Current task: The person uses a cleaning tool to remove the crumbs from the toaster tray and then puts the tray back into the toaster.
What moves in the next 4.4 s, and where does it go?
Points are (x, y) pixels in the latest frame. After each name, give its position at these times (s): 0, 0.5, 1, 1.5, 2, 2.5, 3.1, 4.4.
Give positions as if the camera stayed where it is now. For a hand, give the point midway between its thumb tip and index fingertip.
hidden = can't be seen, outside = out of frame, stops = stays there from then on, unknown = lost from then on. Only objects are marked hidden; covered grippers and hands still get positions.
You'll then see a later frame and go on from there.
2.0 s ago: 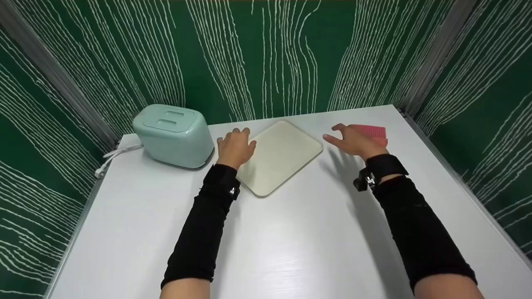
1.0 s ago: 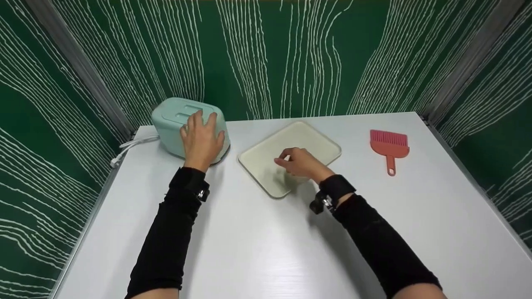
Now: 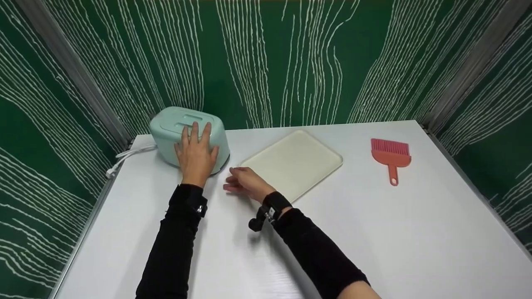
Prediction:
right hand: (241, 170) (234, 169) (230, 168) (229, 168) (231, 167) (230, 167) (229, 169) (227, 170)

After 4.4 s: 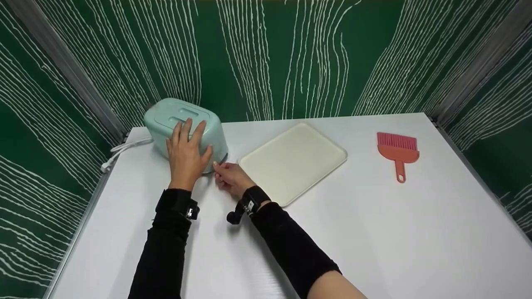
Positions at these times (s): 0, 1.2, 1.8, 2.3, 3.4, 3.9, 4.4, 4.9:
metal toaster crumb tray: hidden (224, 161) (223, 162) (224, 164) (228, 166) (229, 167) stops
right hand: (226, 166) (224, 166) (228, 170) (230, 171) (237, 175) (241, 177) (245, 179) (248, 181)

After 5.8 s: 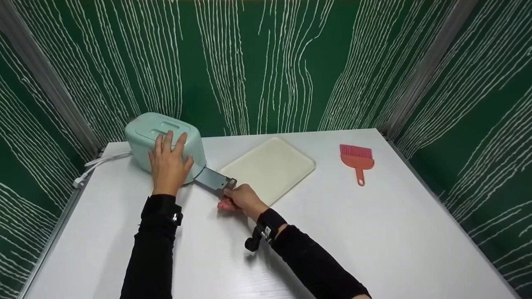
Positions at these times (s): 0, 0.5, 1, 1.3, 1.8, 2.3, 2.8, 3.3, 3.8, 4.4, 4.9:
metal toaster crumb tray: (214, 180) (215, 180) (214, 180) (215, 179) (214, 180) (215, 180) (216, 181) (220, 181) (224, 179) (235, 174) (248, 167)
right hand: (233, 194) (233, 190) (234, 188) (233, 187) (234, 183) (234, 186) (238, 187) (243, 187) (249, 186) (259, 182) (271, 178)

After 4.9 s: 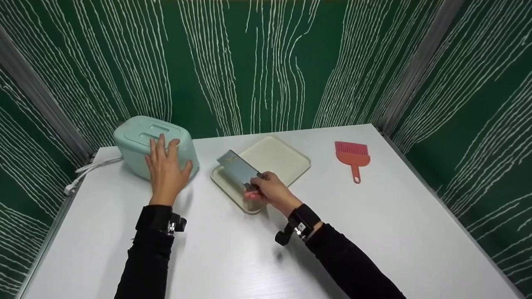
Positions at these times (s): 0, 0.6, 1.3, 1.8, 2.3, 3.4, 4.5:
metal toaster crumb tray: (240, 169) (253, 163) (265, 157) (265, 158) (265, 160) (267, 165) (258, 172)
left hand: (195, 149) (221, 156) (266, 170) (280, 170) (283, 172) (281, 180) (268, 183)
right hand: (264, 178) (276, 173) (288, 169) (287, 173) (287, 177) (280, 186) (335, 159)

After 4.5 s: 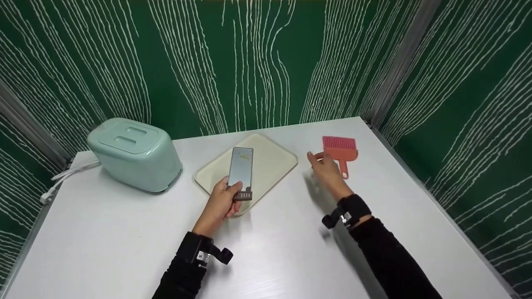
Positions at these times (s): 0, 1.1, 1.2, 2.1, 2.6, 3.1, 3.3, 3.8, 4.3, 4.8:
metal toaster crumb tray: (241, 173) (239, 176) (239, 176) (238, 176) (238, 176) (237, 177) (237, 177) (238, 178) (236, 183) (234, 191)
orange hand brush with pink bristles: (341, 153) (341, 152) (340, 153) (341, 156) (337, 153) (323, 152) (313, 151) (286, 159) (268, 165) (259, 172)
right hand: (321, 155) (352, 164) (354, 166) (353, 170) (353, 164) (340, 164) (331, 164) (304, 170) (290, 177) (282, 182)

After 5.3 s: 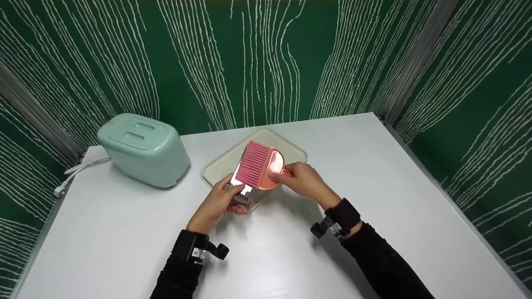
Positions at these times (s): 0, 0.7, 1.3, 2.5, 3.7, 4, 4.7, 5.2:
metal toaster crumb tray: (239, 185) (239, 181) (233, 176) (234, 167) (241, 163) stops
orange hand brush with pink bristles: (265, 168) (265, 166) (263, 165) (265, 161) (275, 160) (278, 158) (284, 154) (288, 156)
left hand: (256, 178) (253, 180) (247, 181) (248, 176) stops
right hand: (289, 179) (289, 177) (284, 177) (284, 173) (291, 167) (295, 167) (303, 164) (311, 169)

